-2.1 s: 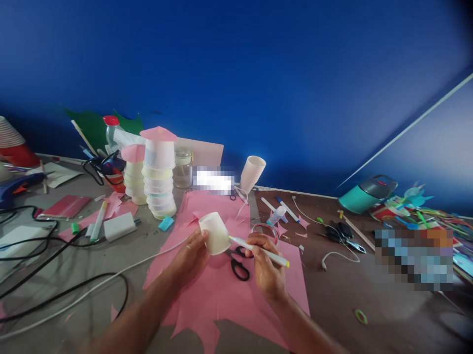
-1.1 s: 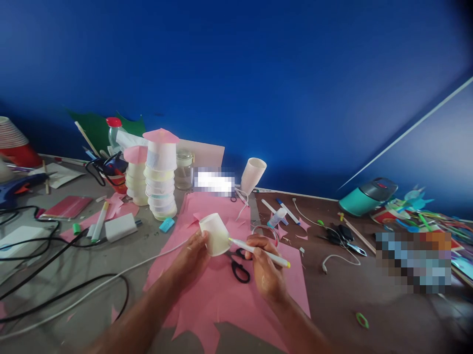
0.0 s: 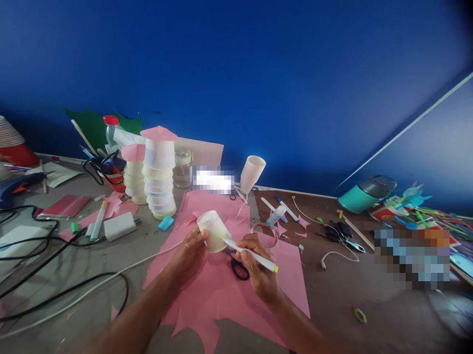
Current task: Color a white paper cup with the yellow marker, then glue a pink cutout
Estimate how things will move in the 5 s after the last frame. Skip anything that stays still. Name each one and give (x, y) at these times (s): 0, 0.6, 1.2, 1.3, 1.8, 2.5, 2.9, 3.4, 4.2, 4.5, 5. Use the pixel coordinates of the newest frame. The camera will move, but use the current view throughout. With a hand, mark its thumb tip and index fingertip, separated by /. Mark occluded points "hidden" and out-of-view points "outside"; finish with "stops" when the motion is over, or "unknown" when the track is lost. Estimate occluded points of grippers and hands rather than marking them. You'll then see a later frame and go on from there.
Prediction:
left hand: (210, 229)/(217, 228) (208, 227)/(215, 226) (215, 233)/(221, 230) (216, 234)/(221, 230) (209, 229)/(217, 226) (213, 231)/(220, 229) (217, 234)/(222, 226) (211, 228)/(216, 222) (213, 229)/(218, 224) (210, 228)/(215, 218) (212, 229)/(219, 226)
right hand: (243, 249)/(236, 249) (252, 243)/(245, 246) (239, 256)/(231, 253) (240, 255)/(231, 252) (246, 249)/(238, 251) (245, 252)/(237, 251) (238, 256)/(231, 252) (243, 250)/(236, 253) (242, 250)/(235, 250) (248, 248)/(241, 251) (248, 251)/(240, 252)

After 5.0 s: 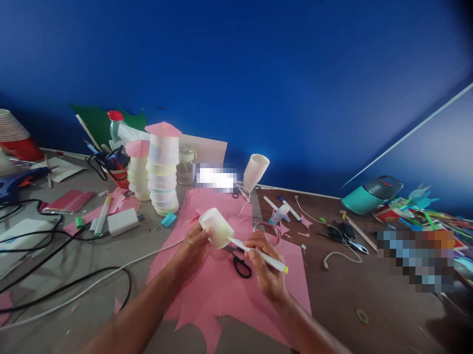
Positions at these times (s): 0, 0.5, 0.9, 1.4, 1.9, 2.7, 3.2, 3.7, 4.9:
yellow marker with white barrel: (258, 254) (250, 258) (249, 258) (252, 257) (257, 254) (259, 252) stops
left hand: (216, 226)/(222, 224) (216, 227)/(223, 217) (216, 227)/(223, 219) (217, 227)/(223, 219) (213, 224)/(222, 224) (212, 223)/(225, 227) (214, 225)/(227, 231) (216, 225)/(227, 232) (212, 224)/(221, 233)
right hand: (251, 248)/(243, 250) (243, 255)/(235, 254) (241, 255)/(234, 253) (244, 253)/(238, 253) (251, 249)/(243, 247) (253, 247)/(246, 243) (254, 247)/(245, 245) (255, 247)/(245, 247) (256, 244)/(247, 252)

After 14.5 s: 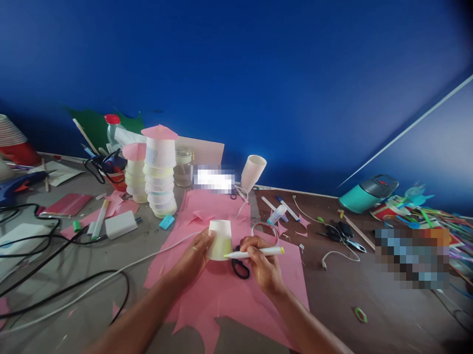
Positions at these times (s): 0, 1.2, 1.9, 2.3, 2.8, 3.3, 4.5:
left hand: (218, 230)/(217, 242) (217, 230)/(222, 238) (218, 231)/(223, 239) (218, 231)/(224, 236) (218, 232)/(225, 235) (219, 232)/(225, 236) (220, 231)/(228, 232)
right hand: (249, 243)/(242, 250) (248, 245)/(241, 253) (249, 245)/(242, 253) (248, 248)/(242, 258) (248, 250)/(241, 259) (250, 251)/(242, 253) (245, 250)/(239, 248)

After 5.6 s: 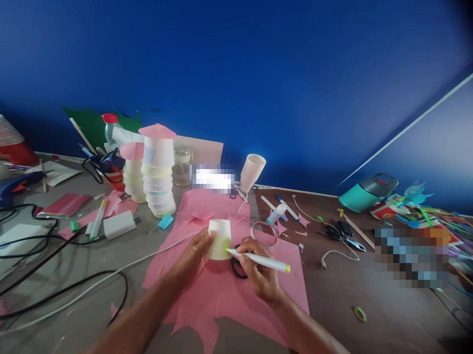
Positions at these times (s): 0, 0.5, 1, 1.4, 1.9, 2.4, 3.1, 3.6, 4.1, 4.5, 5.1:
right hand: (241, 255)/(237, 260) (239, 255)/(234, 261) (238, 256)/(234, 262) (240, 254)/(235, 256) (238, 257)/(233, 260) (238, 254)/(235, 259) (239, 254)/(235, 259) (237, 255)/(234, 261) (238, 251)/(236, 257) (238, 251)/(235, 255) (241, 247)/(237, 250)

